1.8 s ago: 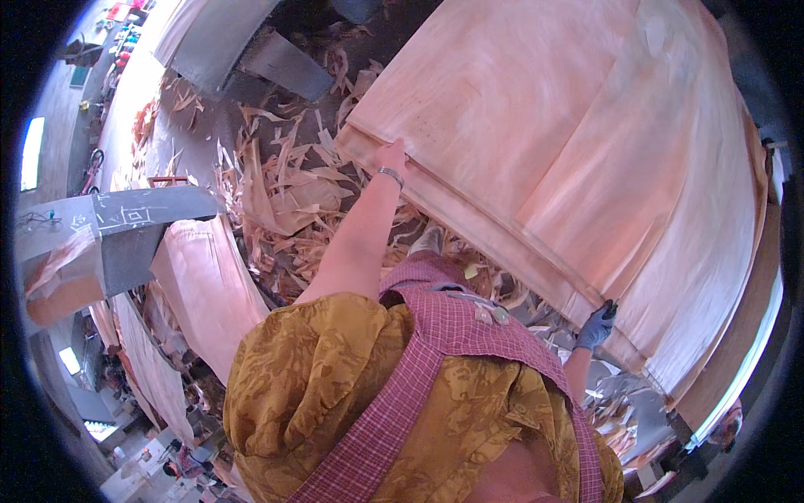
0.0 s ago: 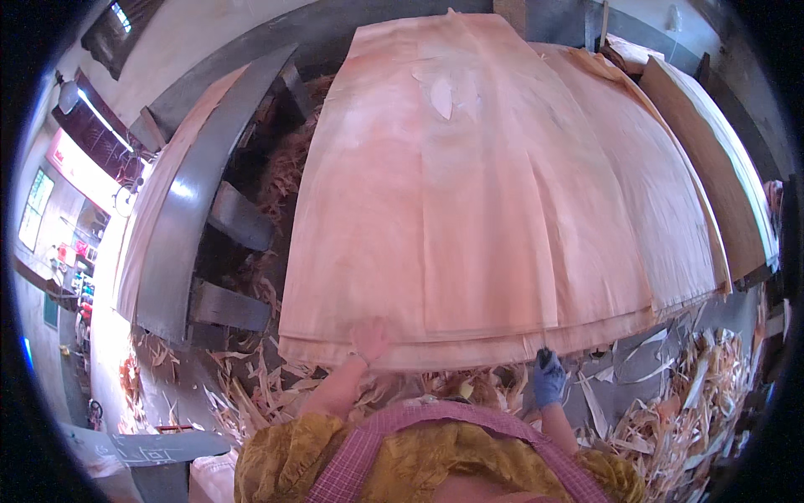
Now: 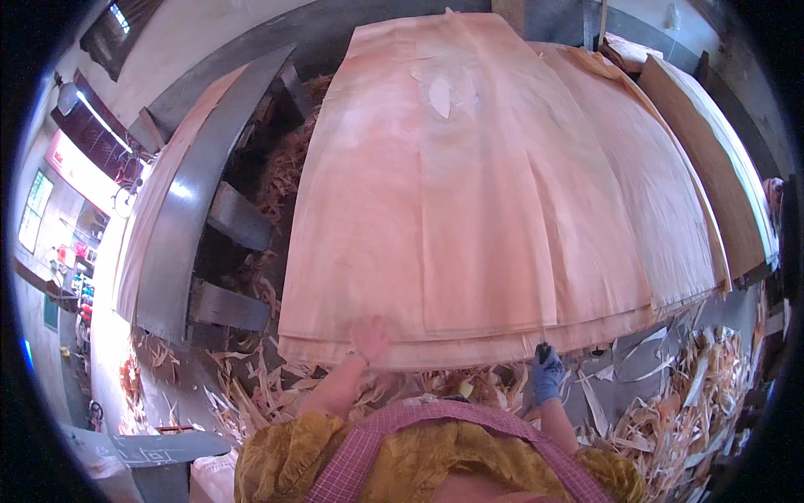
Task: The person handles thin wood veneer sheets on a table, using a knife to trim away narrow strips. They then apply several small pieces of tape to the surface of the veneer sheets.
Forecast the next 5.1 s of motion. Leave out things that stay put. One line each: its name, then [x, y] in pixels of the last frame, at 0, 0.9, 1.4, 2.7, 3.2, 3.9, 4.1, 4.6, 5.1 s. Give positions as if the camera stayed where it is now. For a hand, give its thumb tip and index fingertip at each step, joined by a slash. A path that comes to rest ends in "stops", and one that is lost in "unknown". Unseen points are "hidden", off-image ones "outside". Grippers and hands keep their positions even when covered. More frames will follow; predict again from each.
small utility knife: [543, 352] [530, 344] [530, 340] [644, 327] [589, 311] [297, 336] [245, 329] [171, 314] [135, 320]
long thin bamboo stick: hidden [529, 327] [528, 322] [630, 225] [569, 175] [245, 235] [230, 212] [142, 258] [118, 271]
large veneer sheet with an oval patch: [446, 189] [446, 188] [452, 189] [493, 188] [118, 224] stops
right hand: [540, 354]/[545, 356] [526, 342]/[530, 348] [524, 336]/[528, 343] [640, 322]/[642, 327] [588, 313]/[591, 303] [284, 306]/[289, 317] [264, 287]/[268, 278] [165, 300]/[168, 306] [131, 323]/[138, 315]

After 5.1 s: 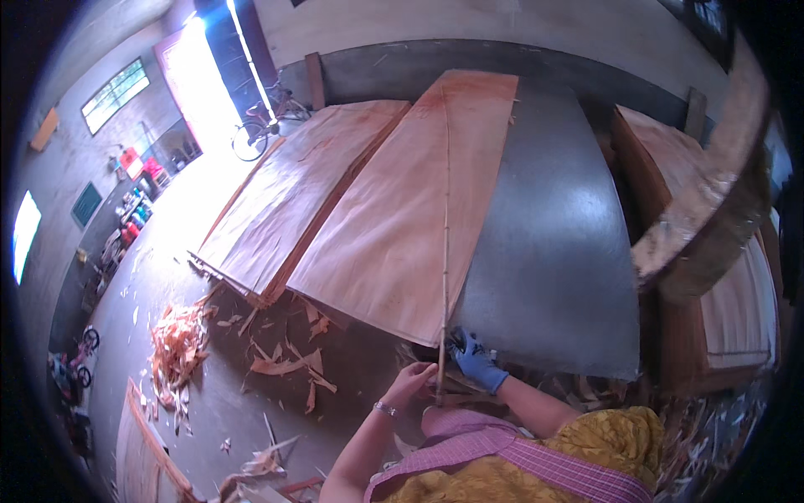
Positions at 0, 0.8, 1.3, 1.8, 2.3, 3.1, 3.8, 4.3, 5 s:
small utility knife: [457, 340] [430, 308] [431, 313] [435, 309] [420, 291] [289, 209] [325, 227] [495, 273] [588, 351]
long thin bamboo stick: [446, 226] [403, 208] [363, 191] [354, 190] [359, 192] [354, 207] hidden hidden hidden
large veneer sheet with a hole: [421, 201] [421, 201] [421, 201] [415, 205] [401, 198] [350, 180] [345, 181] [405, 190] [499, 209]
left hand: [435, 365]/[434, 367] [378, 326]/[373, 334] [324, 288]/[318, 295] [314, 290]/[311, 293] [318, 290]/[318, 293] [316, 286]/[318, 291] [288, 266]/[305, 277] [294, 288]/[307, 287] [356, 291]/[356, 296]
right hand: [448, 345]/[460, 329] [427, 309]/[449, 302] [430, 314]/[446, 318] [434, 314]/[441, 318] [420, 299]/[423, 302] [282, 212]/[287, 215] [320, 220]/[326, 230] [485, 262]/[490, 269] [575, 348]/[592, 350]

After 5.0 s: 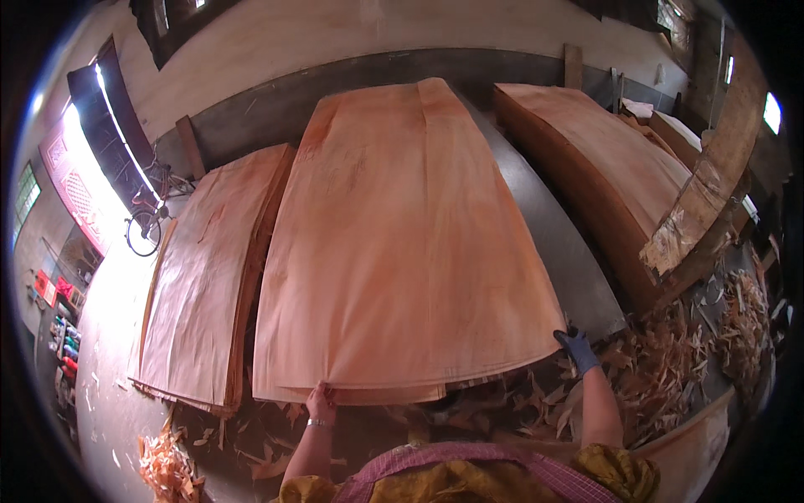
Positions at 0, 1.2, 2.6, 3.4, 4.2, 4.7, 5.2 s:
small utility knife: [569, 328] [621, 334] [472, 342] [609, 430] [586, 462] [594, 461] [589, 439]
large veneer sheet with a hole: [427, 239] [458, 233] [492, 234] stops
left hand: [321, 381]/[323, 385] [418, 362]/[418, 366] [447, 364]/[471, 368] [532, 393]/[535, 396] [583, 375]/[577, 379] [558, 379]/[551, 382] [604, 407]/[588, 416]
right hand: [558, 333]/[571, 325] [620, 338]/[624, 340] [466, 343]/[467, 343] [607, 431]/[604, 433] [582, 461]/[580, 465] [594, 457]/[593, 463] [589, 437]/[595, 441]

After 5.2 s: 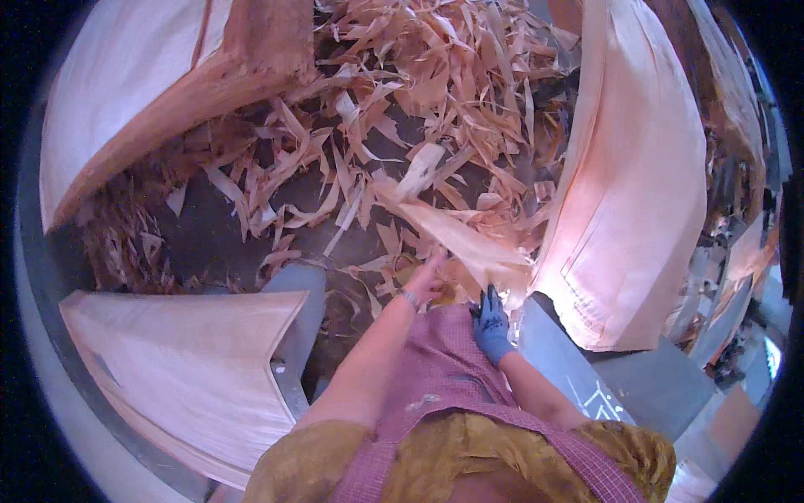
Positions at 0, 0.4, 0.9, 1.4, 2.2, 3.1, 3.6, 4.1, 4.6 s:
small utility knife: [476, 311] [495, 367] [277, 134] [85, 256] [81, 317] [57, 376] [80, 335] [60, 304] [82, 345]
small torn veneer piece: [459, 239] [442, 240] [84, 256] [96, 405] [91, 398] [92, 398] [112, 374] [105, 364] [103, 355]
left hand: [440, 251]/[441, 265] [390, 209]/[404, 208] [68, 377]/[63, 357] unknown
right hand: [473, 310]/[485, 291] [494, 364]/[487, 342] [265, 164]/[247, 113] [82, 296]/[79, 280] [86, 322]/[89, 331] [54, 373]/[56, 379] [80, 335]/[84, 345] [58, 302]/[62, 302] [82, 345]/[83, 348]

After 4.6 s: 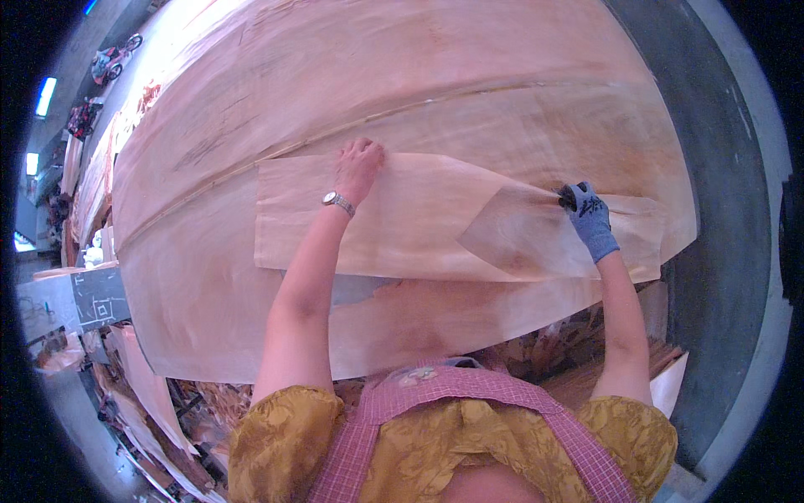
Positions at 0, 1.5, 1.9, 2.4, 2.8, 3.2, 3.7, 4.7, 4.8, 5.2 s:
small utility knife: [567, 199] [486, 200] [458, 275] [410, 206] [380, 242] [373, 248] [285, 283] [334, 328] [344, 330] [444, 312]
small torn veneer piece: [440, 216] [344, 146] [359, 193] [364, 225] [361, 225] [378, 225] stops
left hand: [377, 161]/[378, 159] [270, 214]/[278, 189] [324, 285]/[326, 267] [341, 325]/[342, 308] [342, 335]/[339, 319] [313, 322]/[302, 304] [273, 295]/[265, 283] [301, 287]/[284, 273] [305, 288]/[284, 274] [296, 293]/[279, 278]
right hand: [565, 200]/[569, 187] [510, 179]/[491, 156] [459, 270]/[452, 242] [400, 216]/[405, 185] [379, 253]/[370, 212] [371, 261]/[366, 230] [290, 294]/[297, 283] [348, 339]/[339, 321] [359, 338]/[352, 323] [458, 314]/[448, 307]

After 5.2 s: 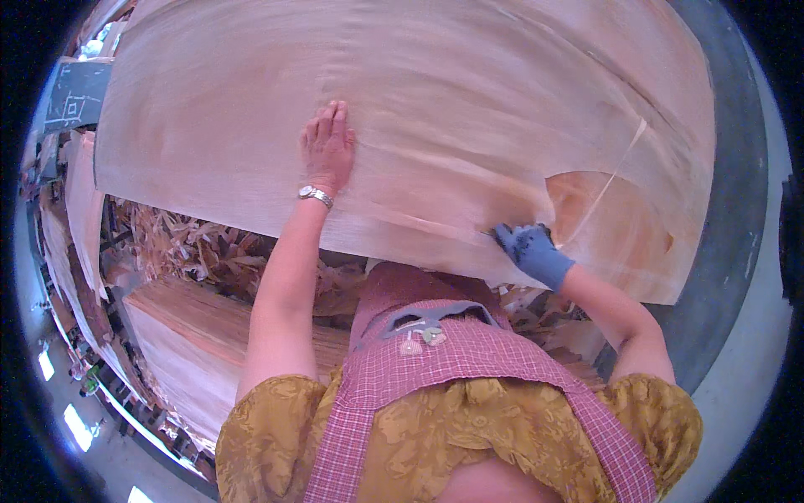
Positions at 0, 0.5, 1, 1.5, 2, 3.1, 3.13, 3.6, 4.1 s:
small utility knife: [496, 235] [537, 180] [364, 84] [491, 73] [537, 140] [545, 286] [546, 288] [558, 227] [568, 162]
small torn veneer piece: [465, 126] [465, 126] [465, 126] [465, 126] [465, 126] [465, 126] [465, 126] [465, 126] [489, 126]
left hand: [348, 132]/[343, 104] [351, 132]/[344, 105] [367, 116]/[345, 83] [372, 112]/[373, 70] [496, 111]/[494, 81] [517, 132]/[527, 107] [517, 132]/[528, 107] [518, 130]/[518, 95] [520, 130]/[520, 97]
right hand: [510, 243]/[503, 232] [533, 186]/[530, 175] [370, 86]/[366, 81] [498, 80]/[496, 74] [542, 149]/[545, 139] [541, 290]/[548, 281] [542, 291]/[550, 282] [553, 228]/[561, 206] [565, 167]/[571, 158]

